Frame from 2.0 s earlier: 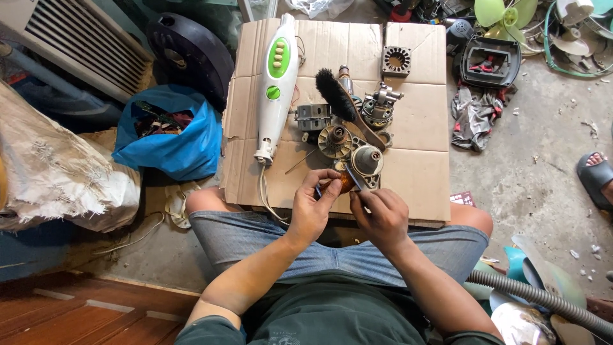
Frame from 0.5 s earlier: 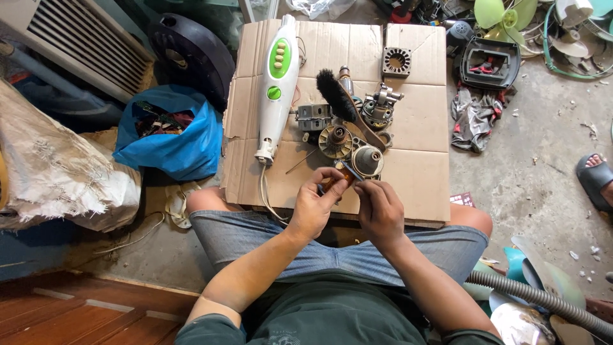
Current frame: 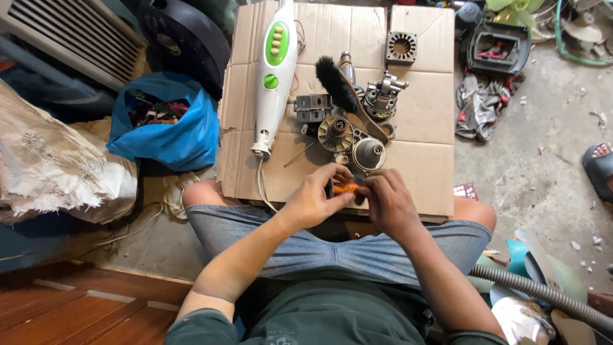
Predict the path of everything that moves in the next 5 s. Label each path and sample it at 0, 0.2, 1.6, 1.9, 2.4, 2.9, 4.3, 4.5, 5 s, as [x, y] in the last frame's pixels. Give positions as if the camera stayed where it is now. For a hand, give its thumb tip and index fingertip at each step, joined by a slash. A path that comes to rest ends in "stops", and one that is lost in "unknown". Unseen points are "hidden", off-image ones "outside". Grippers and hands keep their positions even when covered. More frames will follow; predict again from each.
blue spool of copper wire: [346, 189] [353, 182] [373, 132] [379, 131] [380, 127] [379, 132] [382, 127] [397, 129] [397, 129]
rusty metal motor rotor: [338, 128] [338, 128] [330, 130] [332, 131] [329, 129] [326, 137] [330, 134] [331, 135] [324, 132]
left hand: [355, 195]/[352, 173] [355, 195]/[356, 178] [347, 138]/[338, 124] [346, 139]/[339, 127] [343, 135]/[338, 126] [344, 142]/[334, 125] [344, 150]/[336, 127] [344, 151]/[336, 125] [348, 150]/[329, 124]
right hand: [360, 185]/[364, 187] [367, 180]/[369, 186] [378, 132]/[383, 129] [383, 126]/[390, 126] [385, 126]/[391, 127] [389, 122]/[392, 127] [387, 117]/[386, 119] [400, 113]/[399, 106] [391, 150]/[391, 137]

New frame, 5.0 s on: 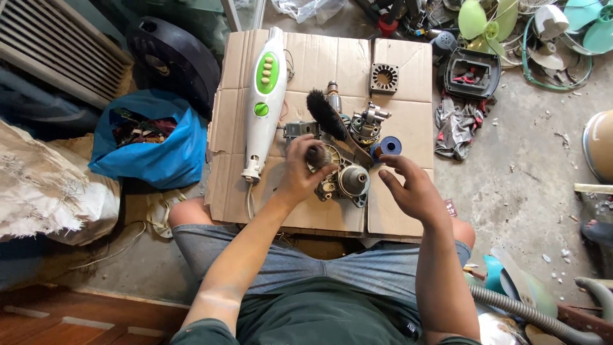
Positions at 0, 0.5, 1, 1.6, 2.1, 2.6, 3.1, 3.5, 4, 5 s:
wooden brush with black bristles: [335, 124] [336, 124] [330, 116] [370, 208] [336, 281] [369, 231] [389, 226] [361, 257] [366, 271] [394, 287]
rusty metal motor rotor: [315, 155] [296, 216] [295, 237] [311, 256] [323, 236] [312, 273] [309, 254] [321, 255] [324, 263] [326, 266]
left hand: [339, 172]/[320, 146] [280, 202]/[306, 199] [283, 227]/[306, 217] [295, 225]/[318, 242] [319, 244]/[316, 217] [294, 238]/[325, 266] [296, 226]/[310, 239] [339, 265]/[335, 238] [328, 261]/[331, 259] [336, 290]/[339, 254]
right hand: [380, 173]/[380, 160] [351, 155]/[360, 145] [352, 136]/[358, 127] [383, 214]/[375, 203] [350, 297]/[345, 239] [379, 242]/[381, 218] [414, 223]/[387, 195] [369, 292]/[362, 231] [371, 296]/[371, 237] [399, 290]/[402, 255]

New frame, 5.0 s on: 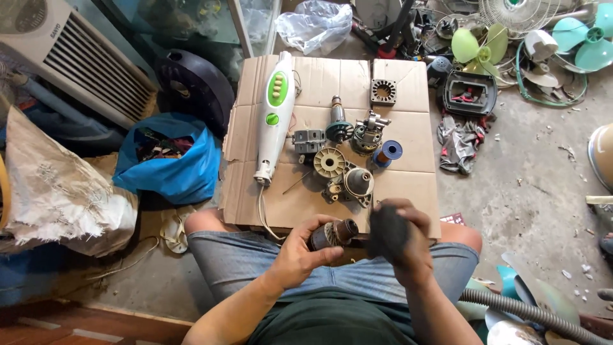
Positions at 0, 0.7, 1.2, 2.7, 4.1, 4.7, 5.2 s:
wooden brush with black bristles: [389, 233] [368, 221] [374, 220] [362, 188] [333, 174] [354, 147] [329, 165]
rusty metal motor rotor: [330, 235] [325, 240] [331, 237] [323, 210] [310, 171] [317, 184] [302, 159]
left hand: [339, 255]/[342, 225] [308, 217]/[328, 234] [321, 229]/[323, 212] [310, 203]/[307, 187] [307, 176]/[310, 157] [304, 163]/[301, 191] [281, 149]/[316, 157]
right hand: [397, 248]/[398, 215] [377, 212]/[371, 205] [393, 215]/[375, 201] [380, 183]/[368, 180] [339, 171]/[340, 158] [364, 132]/[356, 150] [348, 156]/[340, 149]

